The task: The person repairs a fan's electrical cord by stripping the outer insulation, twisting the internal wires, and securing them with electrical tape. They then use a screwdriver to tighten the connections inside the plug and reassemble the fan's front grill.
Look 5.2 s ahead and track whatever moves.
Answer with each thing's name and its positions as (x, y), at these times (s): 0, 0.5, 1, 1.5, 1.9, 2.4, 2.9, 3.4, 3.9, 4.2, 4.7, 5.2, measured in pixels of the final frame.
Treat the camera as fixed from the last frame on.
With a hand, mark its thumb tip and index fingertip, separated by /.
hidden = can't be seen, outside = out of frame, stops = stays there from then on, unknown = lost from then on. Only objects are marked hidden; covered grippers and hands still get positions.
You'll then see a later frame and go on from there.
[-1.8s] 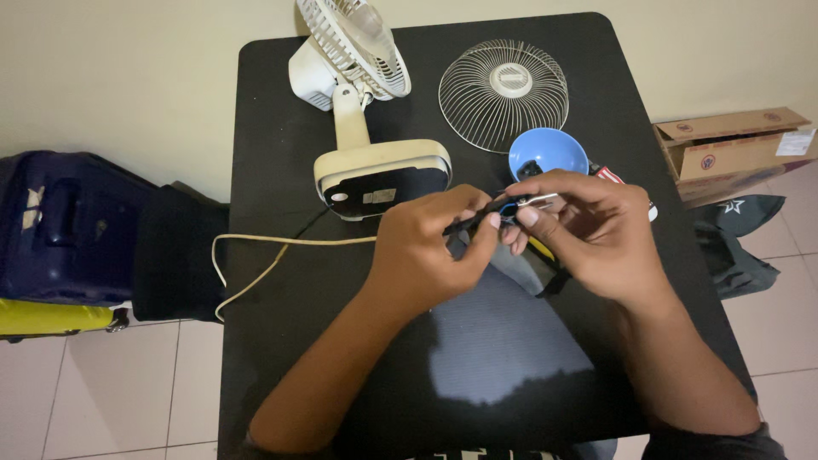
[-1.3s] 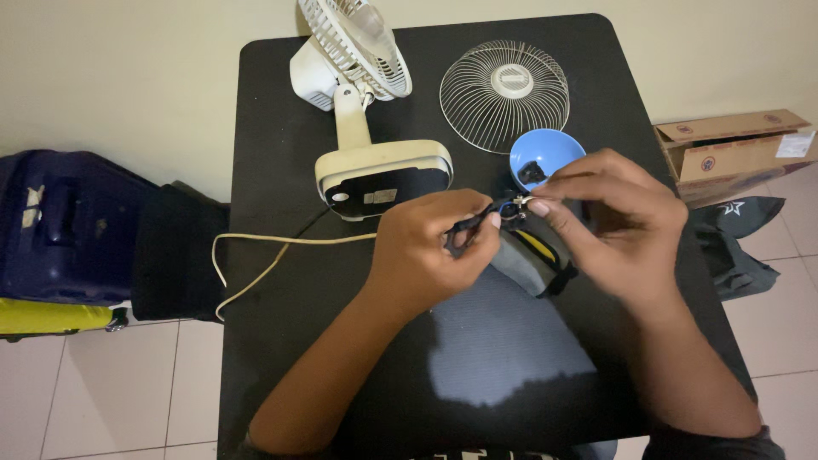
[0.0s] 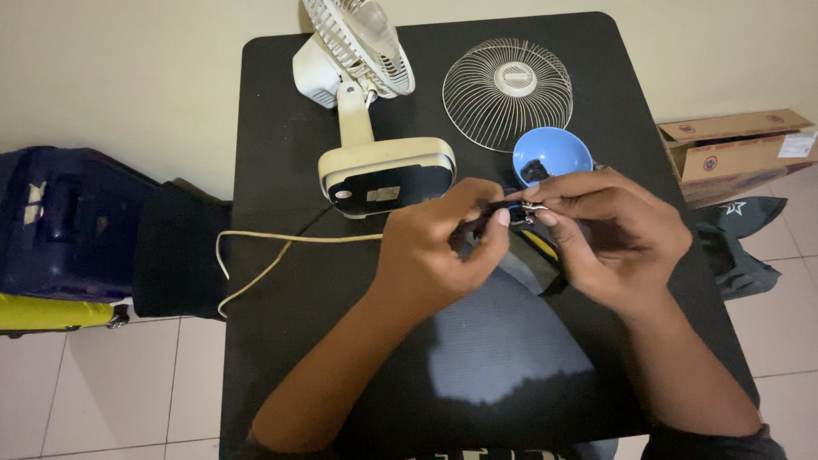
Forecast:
left hand: (506, 211)/(500, 195) (504, 210)/(498, 192) (504, 216)/(499, 195) (512, 228)/(503, 199) (505, 227)/(506, 198) (502, 231)/(508, 200) (497, 223)/(521, 199) (498, 223)/(514, 201) (493, 218)/(508, 195) (495, 219)/(506, 198) (502, 225)/(510, 203) (509, 220)/(508, 204)
right hand: (546, 209)/(556, 211) (538, 215)/(550, 212) (540, 220)/(548, 213) (540, 223)/(549, 220) (536, 223)/(546, 221) (536, 223)/(546, 219) (545, 219)/(554, 209) (542, 228)/(548, 224) (532, 221)/(544, 216) (533, 220)/(543, 215) (530, 226)/(543, 224) (531, 227)/(541, 222)

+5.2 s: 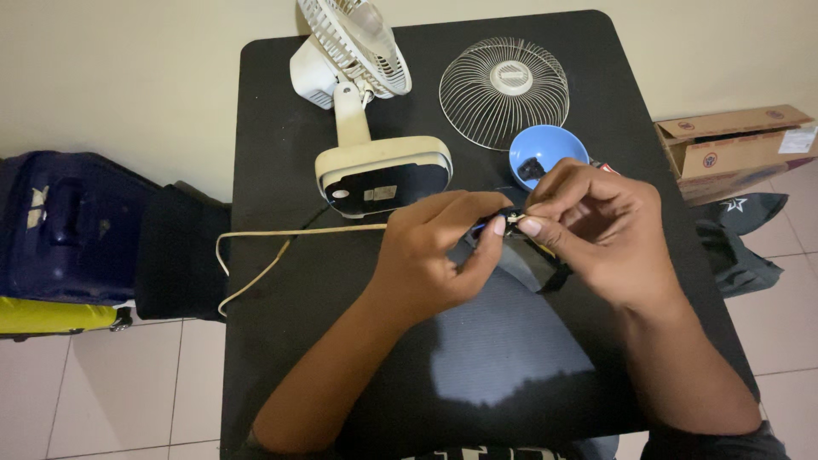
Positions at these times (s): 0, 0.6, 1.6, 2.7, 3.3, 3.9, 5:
black two-pin plug on the fan cord: (507, 221) (512, 214) (502, 219) (501, 209) (504, 203) (522, 192) (524, 192)
left hand: (503, 219)/(503, 203) (497, 213)/(505, 194) (508, 221)/(504, 203) (505, 214)/(508, 194) (513, 209)/(509, 177) (494, 203)/(499, 184) (490, 203)/(495, 173)
right hand: (526, 225)/(537, 221) (525, 228)/(536, 209) (519, 221)/(536, 215) (526, 215)/(521, 195) (525, 203)/(530, 177) (544, 190)/(543, 177) (552, 191)/(553, 184)

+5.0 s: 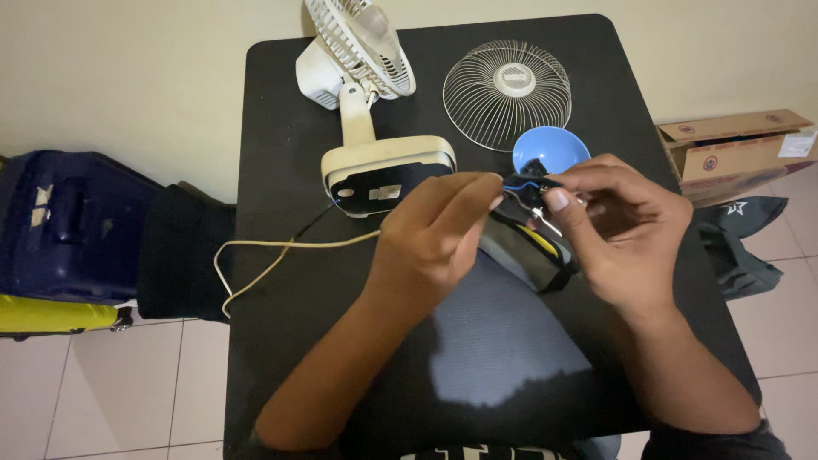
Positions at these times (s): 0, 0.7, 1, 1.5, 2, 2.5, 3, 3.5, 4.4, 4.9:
black two-pin plug on the fan cord: (527, 192) (536, 199) (542, 200) (526, 205) (507, 213) (502, 215) (500, 208) (496, 200) (497, 199) (490, 202)
left hand: (492, 203)/(498, 173) (488, 225)/(512, 196) (496, 235)/(523, 198) (507, 225)/(499, 215) (498, 225)/(494, 207) (499, 224)/(503, 211) (495, 218)/(502, 205) (490, 208)/(492, 193) (494, 207)/(495, 191) (508, 215)/(501, 198)
right hand: (554, 191)/(555, 185) (565, 199)/(561, 188) (568, 196)/(568, 190) (554, 206)/(547, 197) (535, 215)/(534, 201) (519, 212)/(516, 201) (529, 201)/(513, 184) (529, 212)/(533, 213) (533, 205)/(541, 211) (524, 206)/(530, 206)

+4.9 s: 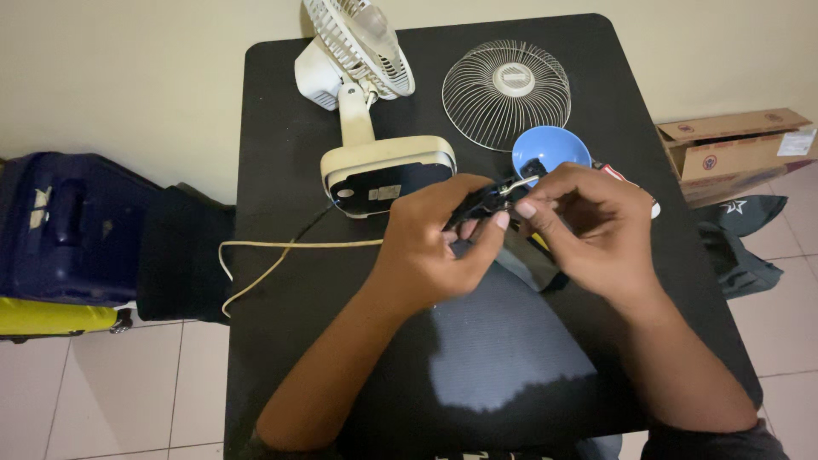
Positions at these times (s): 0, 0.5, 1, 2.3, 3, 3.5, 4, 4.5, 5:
black two-pin plug on the fan cord: (488, 202) (485, 201) (480, 193) (477, 191) (471, 192) (470, 194) (468, 198) stops
left hand: (506, 215)/(499, 198) (505, 214)/(504, 201) (496, 204)/(497, 194) (483, 188)/(483, 197) (474, 185)/(470, 191) (473, 184)/(471, 190) (478, 191)/(473, 194) (480, 198)/(474, 205) (477, 196)/(471, 202)
right hand: (523, 206)/(529, 206) (518, 205)/(511, 196) (517, 201)/(505, 185) (501, 200)/(494, 189) (491, 198)/(486, 195) (489, 200)/(483, 197) (541, 161)/(535, 164) (556, 153)/(560, 142) (542, 187)/(532, 162)

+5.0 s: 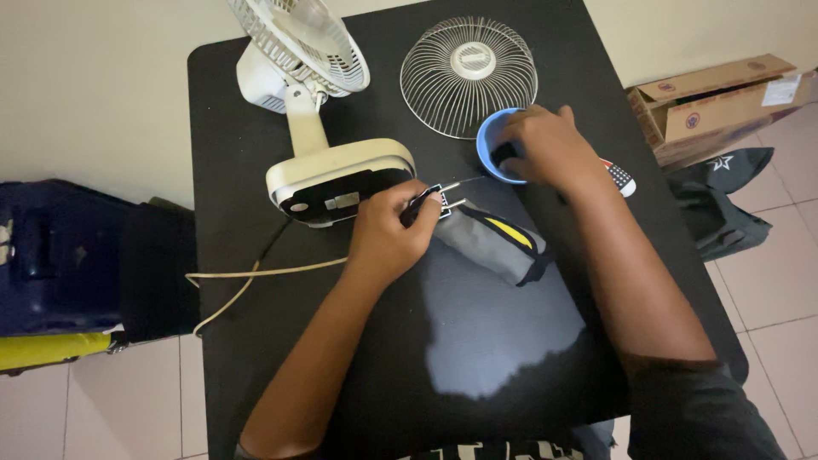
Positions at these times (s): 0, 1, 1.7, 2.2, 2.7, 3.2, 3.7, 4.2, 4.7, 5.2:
black two-pin plug on the fan cord: (428, 202) (423, 207) (428, 206) (428, 204) (429, 207) (428, 203) (438, 197) (446, 195) (448, 192) (442, 196)
black plastic plug cover: (504, 155) (440, 199) (432, 204) (430, 202) (432, 205) (429, 200) (439, 194) (445, 192) (447, 189) (442, 195)
left hand: (437, 194)/(434, 200) (420, 208)/(420, 184) (419, 199)/(421, 186) (414, 194)/(427, 186) (418, 199)/(425, 193) (444, 197)/(434, 201) (453, 207)/(441, 191) (448, 203)/(439, 178) (450, 203)/(445, 184) (436, 197)/(435, 175)
right hand: (514, 172)/(501, 147) (462, 203)/(449, 169) (438, 231)/(432, 192) (440, 233)/(426, 184) (440, 233)/(431, 186) (445, 230)/(432, 181) (460, 206)/(449, 177) (462, 202)/(459, 178) (467, 201)/(458, 175) (463, 213)/(464, 171)

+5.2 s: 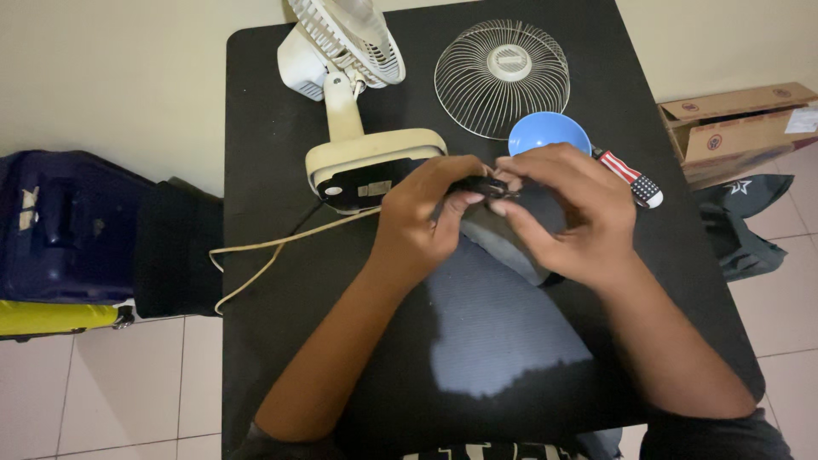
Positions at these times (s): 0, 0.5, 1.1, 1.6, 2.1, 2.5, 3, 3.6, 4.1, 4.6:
left hand: (474, 189)/(476, 166) (483, 189)/(471, 164) (482, 186)/(477, 169) (480, 192)/(473, 178) (480, 191)/(469, 170) (479, 193)/(470, 177) (485, 193)/(473, 174) (485, 196)/(473, 174) (486, 198)/(480, 175) (501, 215)/(484, 182)
right hand: (501, 206)/(509, 163) (500, 191)/(505, 168) (527, 165)/(517, 146) (552, 169)/(544, 159) (538, 160)/(536, 148) (518, 184)/(515, 173) (503, 188)/(507, 174) (506, 193)/(511, 176) (501, 195)/(500, 165) (509, 204)/(507, 183)

